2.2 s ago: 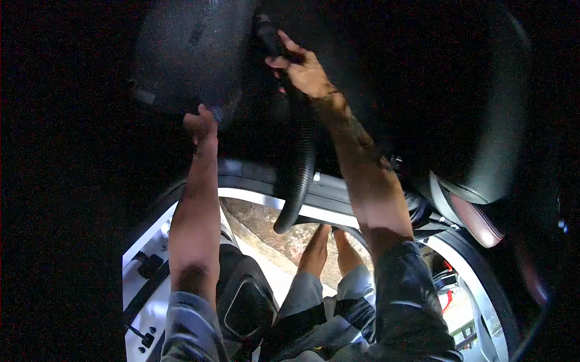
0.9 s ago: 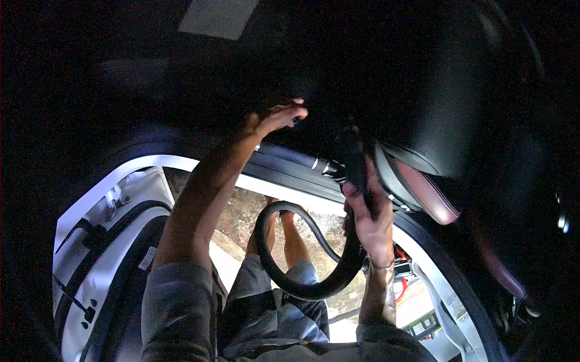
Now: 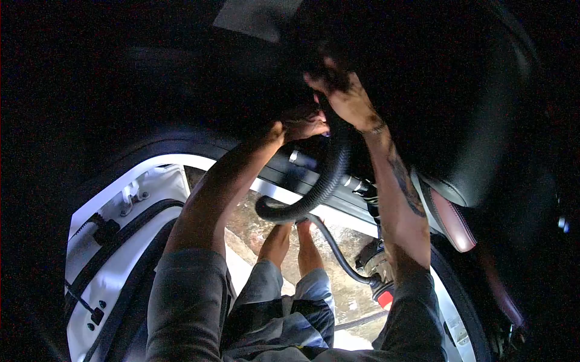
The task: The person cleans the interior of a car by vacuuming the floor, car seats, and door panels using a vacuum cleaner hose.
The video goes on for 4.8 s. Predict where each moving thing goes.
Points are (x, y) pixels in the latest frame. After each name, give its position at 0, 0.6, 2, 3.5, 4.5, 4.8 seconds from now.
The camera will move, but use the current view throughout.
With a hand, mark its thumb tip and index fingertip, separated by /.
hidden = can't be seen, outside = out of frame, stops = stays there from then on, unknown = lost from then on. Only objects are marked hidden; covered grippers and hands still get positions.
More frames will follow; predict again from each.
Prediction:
black vacuum hose with crevice nozzle: (335, 122) (345, 194) (314, 175) (362, 183) (288, 47) (285, 11)
black floor mat with grey heel pad: (276, 45) (323, 18) stops
left hand: (327, 123)/(329, 120) (236, 106)/(229, 108) (267, 284)/(262, 276) (260, 285)/(258, 280) outside outside
right hand: (326, 77)/(326, 58) (309, 155)/(319, 126) (260, 128)/(264, 115) (340, 130)/(344, 104) (501, 135)/(512, 133) (503, 142)/(511, 136)

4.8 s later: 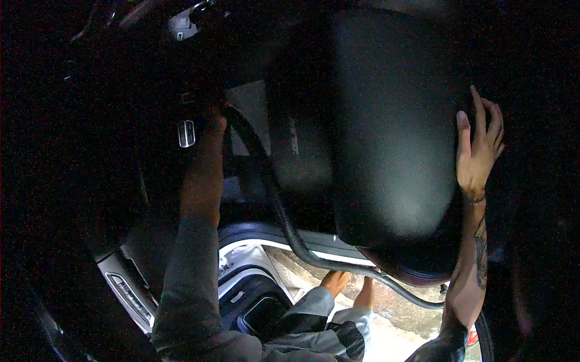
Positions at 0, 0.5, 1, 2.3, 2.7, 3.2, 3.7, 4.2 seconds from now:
black vacuum hose with crevice nozzle: (247, 136) (264, 151) (272, 157) (499, 212) (457, 327) outside (445, 278) (442, 339)
left hand: (202, 90)/(217, 90) (225, 101)/(239, 110) (240, 100)/(249, 110) (429, 196)/(433, 163) (317, 145)/(290, 134) unknown
right hand: (462, 114)/(475, 91) (461, 111)/(473, 88) (462, 114)/(474, 89) (524, 149)/(530, 136) (485, 293)/(499, 276) outside/(442, 328) (461, 245)/(475, 217) (455, 317)/(492, 284)

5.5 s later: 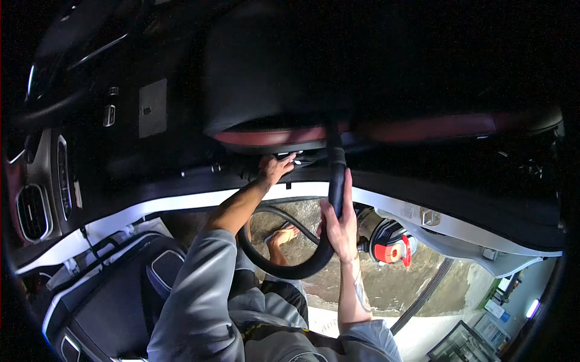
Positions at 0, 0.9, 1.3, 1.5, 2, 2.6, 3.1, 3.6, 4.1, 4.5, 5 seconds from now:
black vacuum hose with crevice nozzle: (331, 226) (328, 132) (376, 178) (392, 141) (415, 145) (389, 94) (438, 223) (294, 187) (455, 91) hidden (424, 351)
left hand: (289, 167)/(294, 155) (286, 174)/(287, 163) (279, 175)/(285, 166) (280, 175)/(284, 167) (273, 179)/(280, 172) (273, 178)/(279, 166) (262, 180)/(271, 172) (261, 178)/(269, 172) (257, 179)/(268, 172) (254, 178)/(265, 170) (267, 176)/(256, 162)
right hand: (326, 205)/(351, 174) (327, 97)/(344, 72) (395, 122)/(433, 94) (408, 93)/(438, 58) (425, 80)/(443, 37) (385, 38)/(396, 11) (449, 161)/(489, 109) (309, 134)/(347, 80) (353, 88)/(366, 73) unknown

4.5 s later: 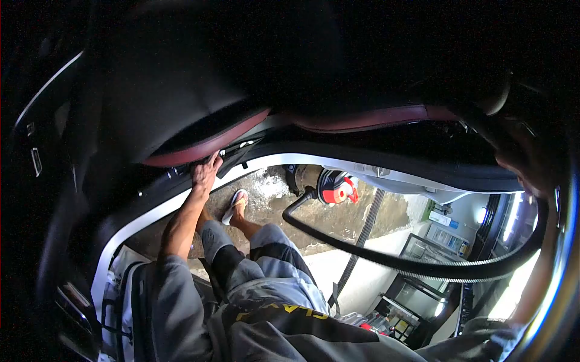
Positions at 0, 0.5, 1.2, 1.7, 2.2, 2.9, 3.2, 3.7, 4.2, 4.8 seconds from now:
black vacuum hose with crevice nozzle: (542, 199) (412, 261) (405, 273) (432, 284) (436, 273) (444, 248) (451, 239) (453, 228) (452, 212) (454, 195)
white front car door: (136, 312) (136, 312) (136, 312) outside outside (363, 354) (416, 311) (460, 266) (460, 266) hidden
white rear car door: hidden (435, 173) (435, 173) (435, 173) (435, 173) (435, 173) (435, 173) (433, 141) (417, 145) (412, 239)
left hand: (207, 168)/(215, 157) (224, 164)/(208, 153) (299, 309)/(298, 309) outside outside outside (432, 318)/(423, 329) (471, 161)/(473, 157) (467, 150)/(463, 147) (444, 254)/(438, 251)
right hand: (494, 163)/(492, 128) (403, 273)/(400, 246) (398, 281)/(392, 265) (427, 289)/(430, 279) (431, 276)/(435, 267) (443, 250)/(445, 240) (451, 239)/(452, 232) (454, 226)/(454, 222) (453, 209)/(453, 205) (454, 197)/(455, 191)

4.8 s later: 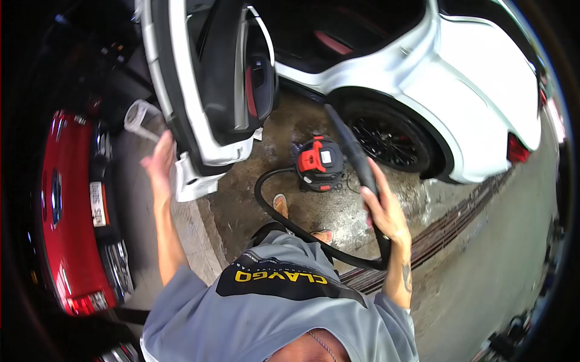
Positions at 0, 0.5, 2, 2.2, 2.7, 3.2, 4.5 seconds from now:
black vacuum hose with crevice nozzle: (373, 201) (226, 146) (216, 115) (222, 113) (299, 47) (296, 20) (281, 83)
white rear car door: (208, 86) (172, 108) (195, 99) (192, 112) stops
left hand: (151, 149)/(168, 136) (94, 171)/(105, 174) (104, 178)/(111, 173) (103, 184)/(97, 183) (238, 88)/(227, 75) (249, 70)/(233, 55) (250, 73)/(238, 67)
right hand: (364, 192)/(372, 163) (203, 132)/(210, 120) (204, 85)/(203, 90) (209, 88)/(216, 85) (277, 40)/(278, 38) (275, 23)/(271, 25) (259, 79)/(268, 76)

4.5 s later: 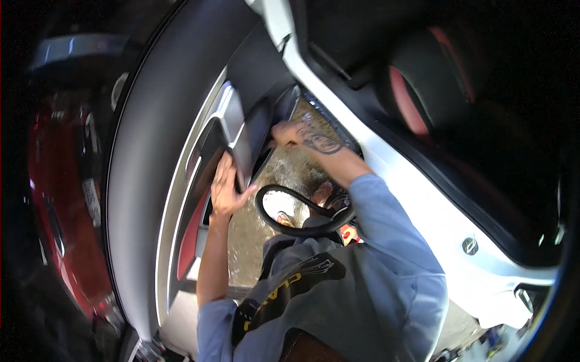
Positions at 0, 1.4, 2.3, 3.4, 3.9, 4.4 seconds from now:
black vacuum hose with crevice nozzle: (304, 167) (427, 138) (431, 142) (449, 101) (421, 114) (430, 120)
left hand: (256, 186)/(237, 162) (406, 59)/(399, 56) (414, 63)/(402, 42) (410, 61)/(399, 42) (409, 52)/(401, 42) (406, 51)/(399, 43)
right hand: (271, 149)/(287, 144) (438, 124)/(450, 131) (440, 132)/(449, 139) (450, 89)/(460, 84) (419, 104)/(431, 105) (435, 107)/(448, 109)

